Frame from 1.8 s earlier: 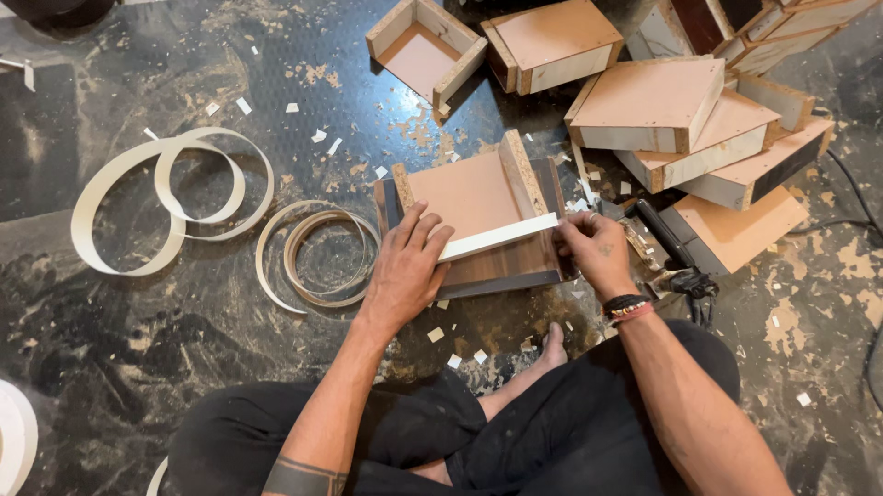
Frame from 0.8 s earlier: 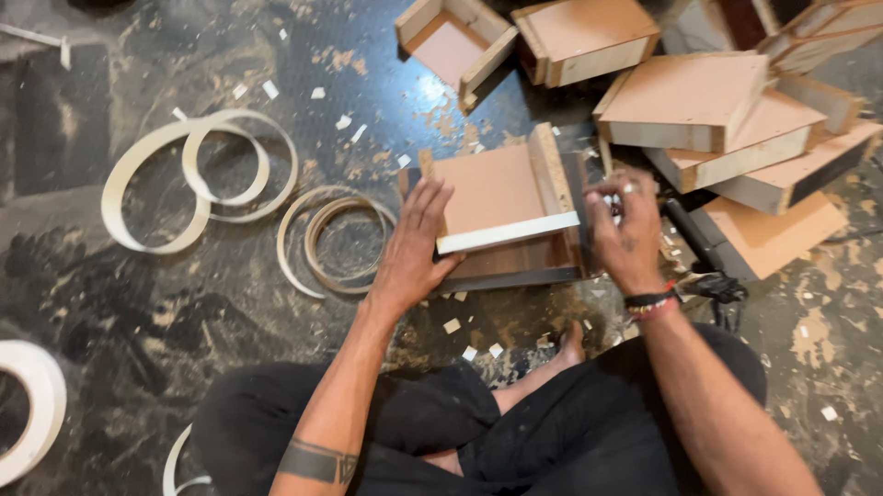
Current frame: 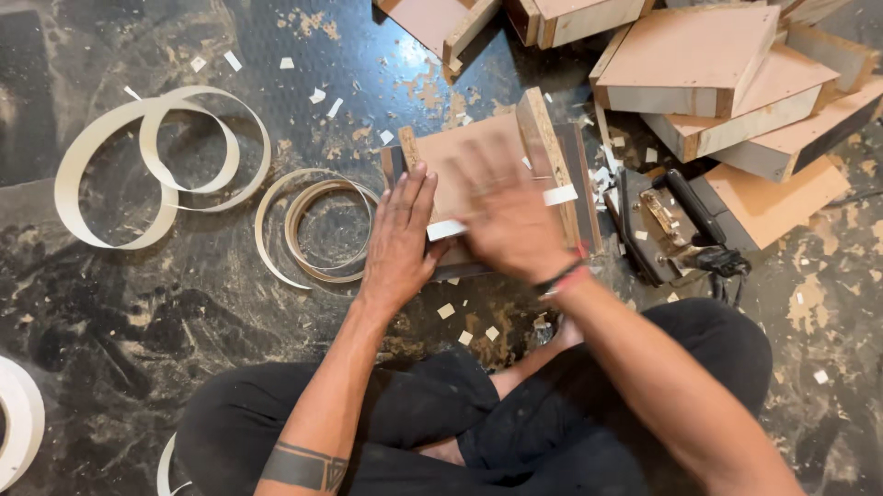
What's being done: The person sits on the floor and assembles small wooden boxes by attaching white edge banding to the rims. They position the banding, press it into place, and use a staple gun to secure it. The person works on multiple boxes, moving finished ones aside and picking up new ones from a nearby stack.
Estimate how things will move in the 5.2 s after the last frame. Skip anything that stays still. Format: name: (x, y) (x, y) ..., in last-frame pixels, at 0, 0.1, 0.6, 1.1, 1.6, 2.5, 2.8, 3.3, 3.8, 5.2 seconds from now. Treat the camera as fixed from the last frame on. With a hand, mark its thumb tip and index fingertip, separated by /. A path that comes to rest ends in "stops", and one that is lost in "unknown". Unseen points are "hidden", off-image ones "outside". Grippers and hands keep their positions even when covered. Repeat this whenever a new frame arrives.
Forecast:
open wooden box with white-banded rim: (486, 168) (482, 169) (479, 178) (498, 165) (494, 160) (495, 156) (495, 156) (495, 156) (491, 153) (484, 143)
thin coil of white edge banding: (315, 227) (315, 227) (315, 227) (315, 227) (315, 218) (334, 186) (433, 218) (380, 214) (338, 195) (337, 190)
left hand: (447, 242)/(428, 176) (449, 241)/(430, 175) (399, 238)/(423, 188) (457, 239)/(463, 222) (329, 213)/(317, 211) (387, 203)/(375, 185) (447, 274)/(449, 253) (330, 204)/(318, 214) (457, 238)/(459, 206) (464, 224)/(463, 202)
right hand: (446, 212)/(447, 145) (499, 181)/(516, 110) (594, 162)/(601, 131) (499, 244)/(515, 196) (513, 230)/(514, 206) (563, 185)/(602, 136) (506, 278)/(517, 219) (560, 243)/(558, 213) (510, 229)/(509, 208) (528, 214)/(529, 189)

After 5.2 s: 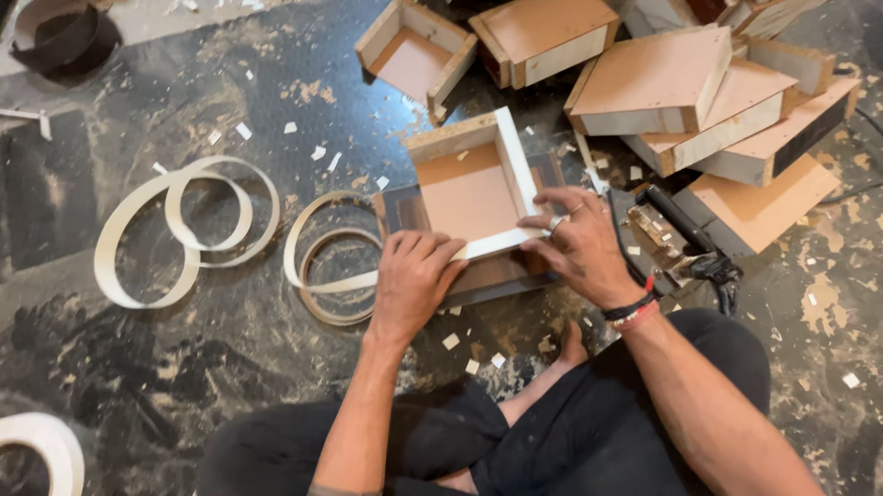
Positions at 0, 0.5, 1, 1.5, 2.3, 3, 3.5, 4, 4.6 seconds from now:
thin coil of white edge banding: (338, 245) (337, 243) (331, 246) (331, 242) (326, 243) (334, 243) (359, 253) (337, 249) (325, 251)
old metal clothes iron with black handle: (662, 238) (662, 238) (662, 238) (662, 238) (662, 238) (662, 238) (662, 238) (661, 245) (653, 220)
left hand: (464, 263)/(460, 243) (444, 270)/(441, 249) (435, 272)/(432, 251) (445, 268)/(443, 248) (441, 268)/(439, 246) (496, 245)/(496, 227) (484, 249)/(489, 234) (491, 250)/(500, 228) (494, 249)/(508, 230)
right hand: (525, 247)/(523, 223) (519, 253)/(520, 227) (517, 254)/(518, 230) (510, 257)/(513, 229) (510, 256)/(512, 232) (512, 238)/(512, 216) (512, 244)/(518, 207) (635, 200)/(652, 200) (655, 170)/(667, 170)

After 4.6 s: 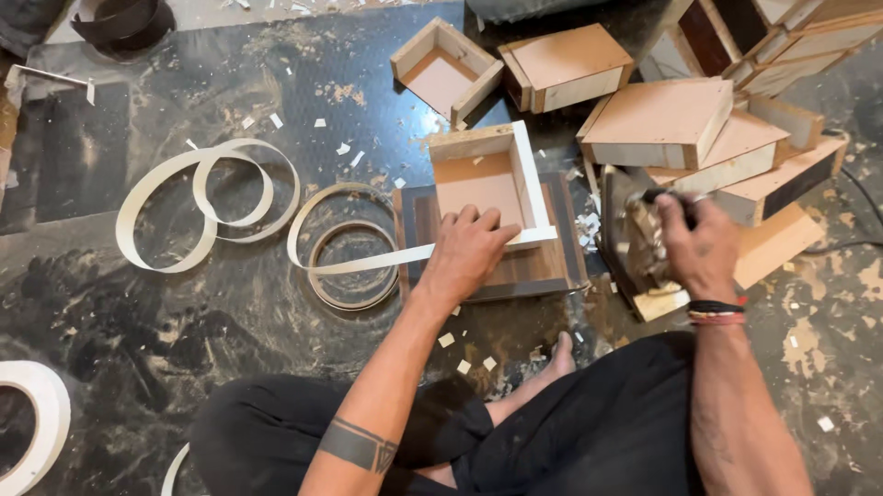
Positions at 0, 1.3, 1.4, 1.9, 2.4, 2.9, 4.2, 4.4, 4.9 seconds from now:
thin coil of white edge banding: (342, 230) (346, 240) (346, 238) (346, 239) (349, 242) (354, 243) (340, 275) (343, 267) (343, 267)
old metal clothes iron with black handle: (651, 237) (523, 246) (519, 248) (561, 231) (490, 255) (497, 254) (495, 258) (498, 257) (588, 230)
left hand: (500, 249)/(516, 232) (464, 267)/(462, 258) (464, 268)/(462, 258) (465, 264)/(463, 258) (446, 260)/(444, 260) (464, 257)/(457, 265) (408, 290)/(414, 277) (388, 286)/(387, 255) (426, 285)/(427, 269)
right hand: (658, 192)/(668, 196) (495, 194)/(528, 190) (493, 196)/(526, 191) (539, 177)/(578, 179) (466, 206)/(504, 200) (477, 203)/(518, 196) (466, 208)/(501, 203) (467, 207)/(505, 202) (575, 171)/(617, 170)

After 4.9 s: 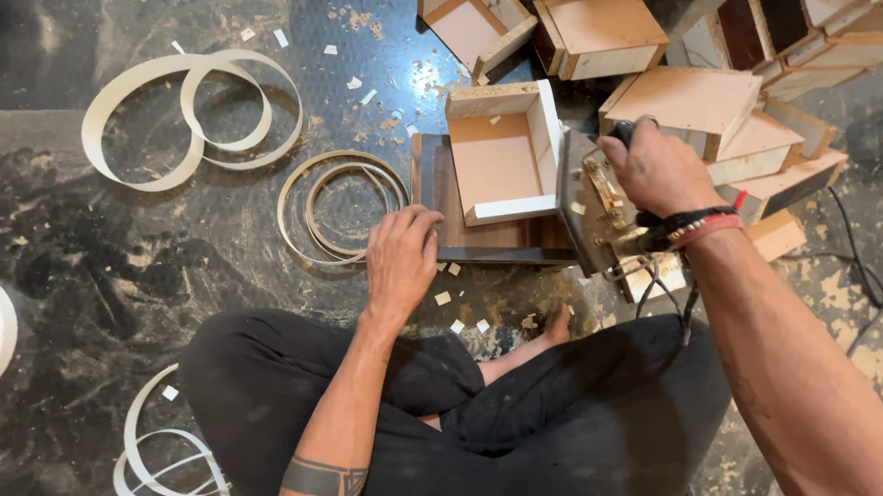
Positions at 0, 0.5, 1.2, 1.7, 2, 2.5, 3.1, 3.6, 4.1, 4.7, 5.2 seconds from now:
old metal clothes iron with black handle: (607, 200) (521, 209) (686, 227) (813, 391) (695, 283) (662, 246) stops
left hand: (433, 235)/(437, 219) (410, 226)/(418, 209) (444, 232)/(441, 211) (492, 228)/(490, 192) (482, 221)/(483, 193) (476, 223)/(477, 204) (468, 227)/(462, 211) (464, 232)/(479, 197) (471, 233)/(503, 187) (466, 233)/(473, 185) (469, 235)/(473, 187)
right hand: (601, 139)/(640, 145) (491, 168)/(519, 166) (674, 199)/(695, 197) (810, 345)/(827, 351) (688, 255)/(702, 263) (591, 207)/(603, 185) (447, 156)/(455, 143) (544, 128)/(557, 102) (555, 124)/(564, 105) (577, 178)/(575, 173) (563, 213)/(559, 219)

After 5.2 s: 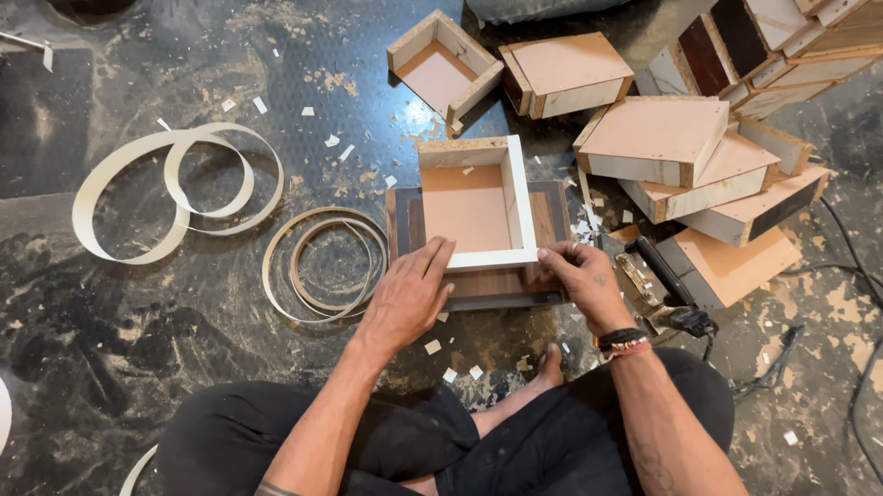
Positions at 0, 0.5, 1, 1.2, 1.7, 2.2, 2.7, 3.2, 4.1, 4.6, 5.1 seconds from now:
open wooden box with white-banded rim: (475, 203) (472, 204) (473, 206) (473, 206) (474, 204) (472, 203) (472, 201) (482, 180) (478, 224) (483, 213) (483, 212)
left hand: (449, 287)/(448, 241) (449, 289)/(445, 244) (444, 290)/(445, 245) (443, 289)/(444, 245) (449, 284)/(445, 235) (455, 281)/(448, 263) (441, 282)/(440, 264) (401, 227)/(378, 205) (430, 268)/(423, 236) (436, 273)/(432, 227) (426, 266)/(424, 224)
right hand: (544, 255)/(542, 260) (533, 248)/(545, 258) (539, 264)/(541, 264) (536, 265)/(532, 263) (556, 242)/(562, 242) (475, 226)/(478, 169) (428, 265)/(431, 204) (455, 378)/(459, 288) (472, 301)/(475, 245) (484, 287)/(477, 257) (550, 242)/(551, 236)

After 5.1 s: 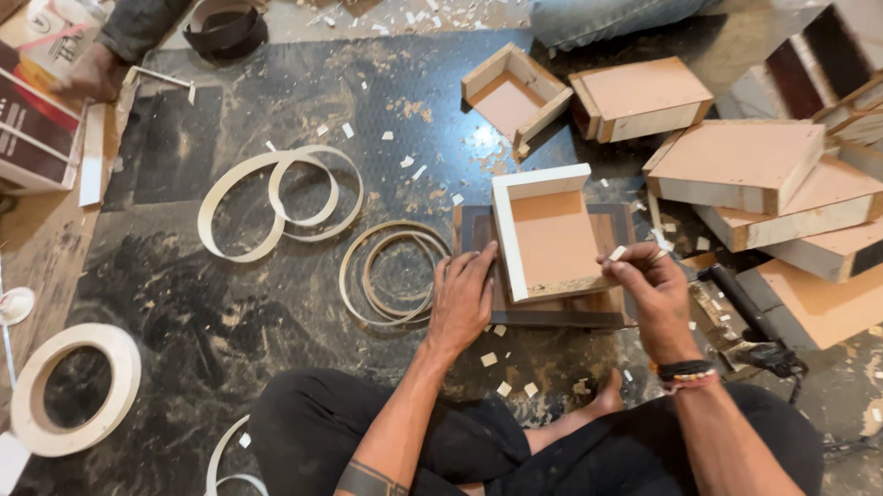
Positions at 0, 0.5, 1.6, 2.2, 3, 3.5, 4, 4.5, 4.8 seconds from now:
thin coil of white edge banding: (395, 274) (393, 274) (419, 259) (429, 251) (431, 249) (430, 246) (419, 251) (409, 253) (408, 254)
old metal clothes iron with black handle: (717, 320) (717, 320) (717, 320) (717, 320) (717, 320) (716, 322) (710, 289) (639, 282) (603, 278)
left hand: (490, 282)/(491, 241) (441, 261)/(436, 244) (528, 300)/(534, 286) (530, 300)/(536, 274) (527, 295)/(548, 282) (527, 295)/(548, 284) (532, 291)/(553, 280) (532, 293)/(555, 283) (524, 293)/(536, 283)
right hand: (617, 266)/(619, 260) (635, 262)/(629, 281) (575, 302)/(584, 275) (581, 295)/(580, 269) (582, 295)/(581, 271) (704, 279)/(725, 276) (717, 243)/(735, 238) (633, 219)/(662, 216) (595, 223)/(626, 223)

